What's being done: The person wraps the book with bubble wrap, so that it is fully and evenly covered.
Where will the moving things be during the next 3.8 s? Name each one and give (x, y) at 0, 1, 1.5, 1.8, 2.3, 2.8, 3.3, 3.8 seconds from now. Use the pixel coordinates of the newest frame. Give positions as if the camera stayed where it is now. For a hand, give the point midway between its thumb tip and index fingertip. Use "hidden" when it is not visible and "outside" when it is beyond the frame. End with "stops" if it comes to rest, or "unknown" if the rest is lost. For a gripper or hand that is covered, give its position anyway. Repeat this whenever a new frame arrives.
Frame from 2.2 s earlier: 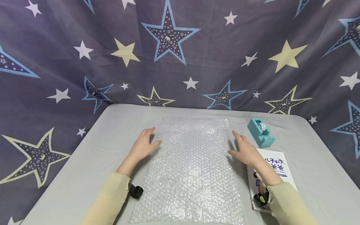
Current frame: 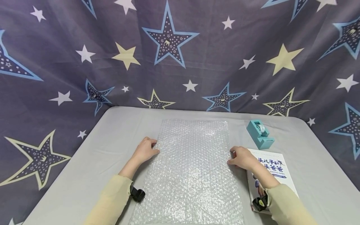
left hand: (154, 146) (154, 144) (153, 144) (153, 144) (151, 145) (149, 145) (148, 148) (147, 149)
right hand: (226, 157) (224, 154) (223, 153) (223, 152) (222, 150) (221, 149) stops

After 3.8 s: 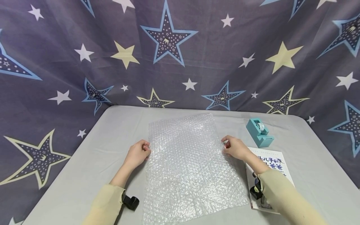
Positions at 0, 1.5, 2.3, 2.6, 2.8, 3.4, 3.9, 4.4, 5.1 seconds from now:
left hand: (147, 148) (144, 152) (142, 153) (142, 154) (143, 154) (143, 155) (142, 156) (142, 157) (141, 159)
right hand: (218, 146) (217, 144) (216, 142) (217, 141) (217, 141) (218, 141) (218, 141) (216, 139) (214, 138)

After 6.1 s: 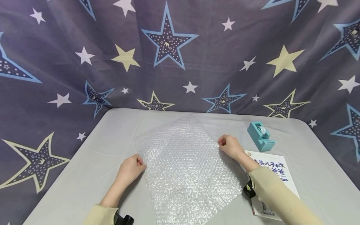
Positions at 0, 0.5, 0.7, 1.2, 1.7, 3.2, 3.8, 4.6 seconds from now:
left hand: (140, 165) (139, 166) (140, 166) (144, 160) (160, 158) (201, 170) (217, 180) (236, 194)
right hand: (216, 144) (217, 144) (219, 145) (224, 146) (234, 149) (255, 158) (264, 162) (275, 167)

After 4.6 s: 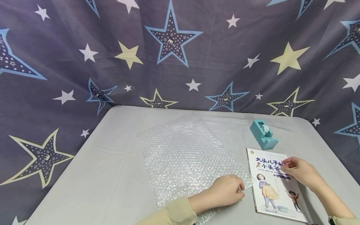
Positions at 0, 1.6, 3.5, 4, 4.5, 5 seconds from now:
white illustrated book: (275, 181) (275, 181) (281, 183) (283, 180) (272, 175) (258, 170)
left hand: (239, 191) (250, 200) (259, 197) (258, 190) (248, 184) (233, 179)
right hand: (278, 165) (287, 174) unknown

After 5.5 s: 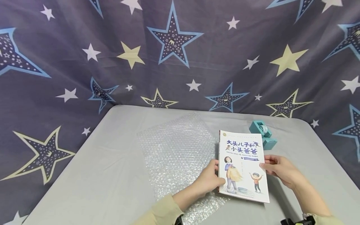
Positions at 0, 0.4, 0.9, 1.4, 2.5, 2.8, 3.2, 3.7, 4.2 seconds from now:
white illustrated book: (242, 164) (232, 160) (219, 158) (210, 156) (193, 152) (190, 151) (187, 150) stops
left hand: (219, 172) (208, 168) (196, 166) (187, 163) (171, 158) (168, 157) (164, 156) stops
right hand: (256, 162) (246, 158) (233, 157) (224, 153) (209, 149) (205, 149) (201, 148) stops

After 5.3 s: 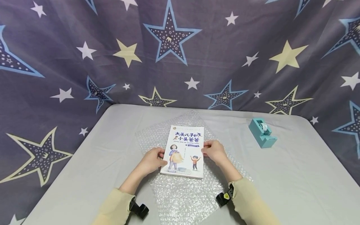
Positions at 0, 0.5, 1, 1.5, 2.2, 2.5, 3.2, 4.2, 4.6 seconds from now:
left hand: (163, 157) (162, 157) (163, 157) (167, 146) (172, 127) (171, 122) (169, 119) (168, 116) (169, 119)
right hand: (198, 148) (198, 149) (199, 149) (200, 140) (202, 128) (203, 124) (200, 123) stops

